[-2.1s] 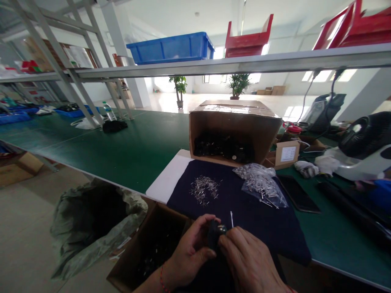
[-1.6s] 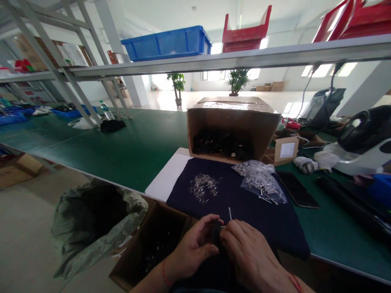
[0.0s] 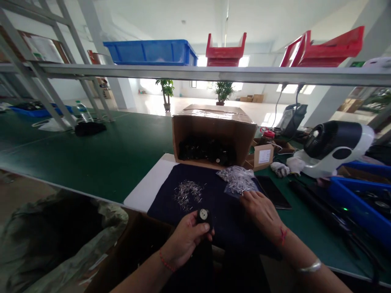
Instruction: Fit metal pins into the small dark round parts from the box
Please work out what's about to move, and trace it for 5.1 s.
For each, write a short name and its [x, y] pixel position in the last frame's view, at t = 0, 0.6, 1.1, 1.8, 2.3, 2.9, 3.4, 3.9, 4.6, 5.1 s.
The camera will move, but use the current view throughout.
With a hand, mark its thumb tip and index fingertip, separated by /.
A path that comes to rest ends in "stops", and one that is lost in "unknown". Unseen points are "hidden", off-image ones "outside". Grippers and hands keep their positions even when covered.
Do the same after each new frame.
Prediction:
dark round part with metal cap: [204, 219] [201, 215] [205, 206] [215, 207] [215, 209] [215, 207] [216, 207] [218, 208] [141, 243] hidden
thin screwdriver-like tool: hidden hidden [229, 214] [230, 208] [230, 210] [230, 208] [232, 208] [233, 211] [238, 213] [237, 210]
silver metal pin: [243, 194] [214, 216] [213, 215] hidden hidden hidden hidden hidden hidden hidden
left hand: [213, 226]/[210, 221] [207, 221]/[208, 215] [212, 216]/[211, 213] [216, 219]/[218, 215] [216, 220]/[217, 217] [216, 220]/[217, 215] [217, 220]/[221, 216] [216, 220]/[221, 220] [152, 248]/[147, 245] [116, 212]/[117, 208]
right hand: [242, 200]/[241, 207] [221, 215]/[219, 219] [216, 216]/[214, 221] [229, 186]/[233, 209] [224, 194]/[234, 217] [228, 191]/[229, 208] [230, 187]/[227, 207] [232, 191]/[227, 213] [247, 198]/[240, 214] [246, 199]/[236, 211]

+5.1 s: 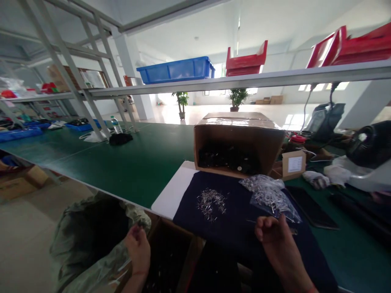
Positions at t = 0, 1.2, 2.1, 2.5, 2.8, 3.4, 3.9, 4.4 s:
dark round part with metal cap: hidden [220, 249] [195, 245] [199, 245] [205, 243] [215, 250] [216, 246] [227, 246]
thin screwdriver-like tool: [269, 225] [239, 243] hidden hidden hidden [232, 242] [234, 242] [251, 253]
left hand: [145, 218]/[144, 214] [222, 240]/[224, 234] [188, 248]/[196, 233] [192, 248]/[199, 234] [200, 247]/[206, 232] [212, 257]/[217, 233] [215, 263]/[215, 229] [223, 253]/[222, 228]
right hand: [280, 214]/[268, 226] [229, 252]/[222, 239] [219, 219]/[218, 219] [220, 217]/[218, 221] [216, 238]/[215, 244] [227, 254]/[223, 263] [225, 254]/[221, 266] [243, 270]/[229, 261]

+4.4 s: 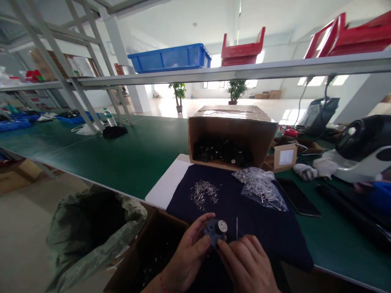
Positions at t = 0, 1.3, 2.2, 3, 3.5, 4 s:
dark round part with metal cap: [216, 231] [220, 222] [224, 209] [228, 211] [205, 231] hidden
thin screwdriver-like tool: [237, 237] [251, 224] [246, 218] [243, 211] [254, 218] [251, 217]
left hand: [211, 237]/[213, 216] [226, 232]/[222, 222] [227, 221]/[229, 215] [227, 223]/[229, 218] [210, 236]/[207, 233] unknown
right hand: [228, 252]/[216, 244] [238, 230]/[235, 232] [241, 203]/[242, 221] [239, 190]/[244, 211] [261, 198]/[262, 218] [256, 198]/[257, 218]

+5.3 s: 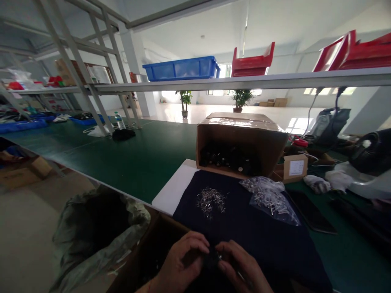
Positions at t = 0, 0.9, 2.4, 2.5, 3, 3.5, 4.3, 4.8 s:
dark round part with metal cap: [211, 260] [189, 247] [203, 244] [203, 242] [226, 241] [236, 238] [235, 240] [237, 230]
thin screwdriver-like tool: hidden hidden [218, 235] [219, 238] [248, 247] hidden hidden hidden
left hand: [201, 257]/[207, 248] [178, 239]/[192, 236] [200, 246]/[208, 227] [201, 249]/[207, 226] [222, 249]/[224, 228] [250, 256]/[244, 247] [248, 256]/[241, 247] [246, 240]/[244, 233]
right hand: [221, 263]/[215, 251] [214, 218]/[214, 224] [213, 249]/[207, 259] [214, 250]/[208, 259] [237, 264]/[226, 256] [273, 223]/[269, 224] [263, 223]/[258, 223] [254, 224]/[254, 230]

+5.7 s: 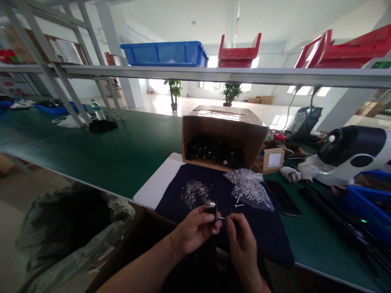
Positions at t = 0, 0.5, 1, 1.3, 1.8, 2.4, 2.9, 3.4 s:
dark round part with metal cap: [211, 212] [214, 209] [218, 211] [219, 211] [221, 212] [219, 214] [203, 212] hidden
left hand: [217, 219]/[216, 213] [218, 222]/[219, 216] [219, 224]/[220, 220] [219, 225]/[220, 221] [219, 225]/[222, 220] [216, 224]/[216, 219] [199, 221]/[198, 215] [148, 258]/[149, 260]
right hand: [228, 219]/[226, 223] [221, 219]/[221, 228] [234, 190]/[239, 209] [232, 190]/[241, 213] [233, 195]/[242, 217] [244, 197]/[246, 218] [248, 199]/[253, 219] [243, 200]/[250, 218]

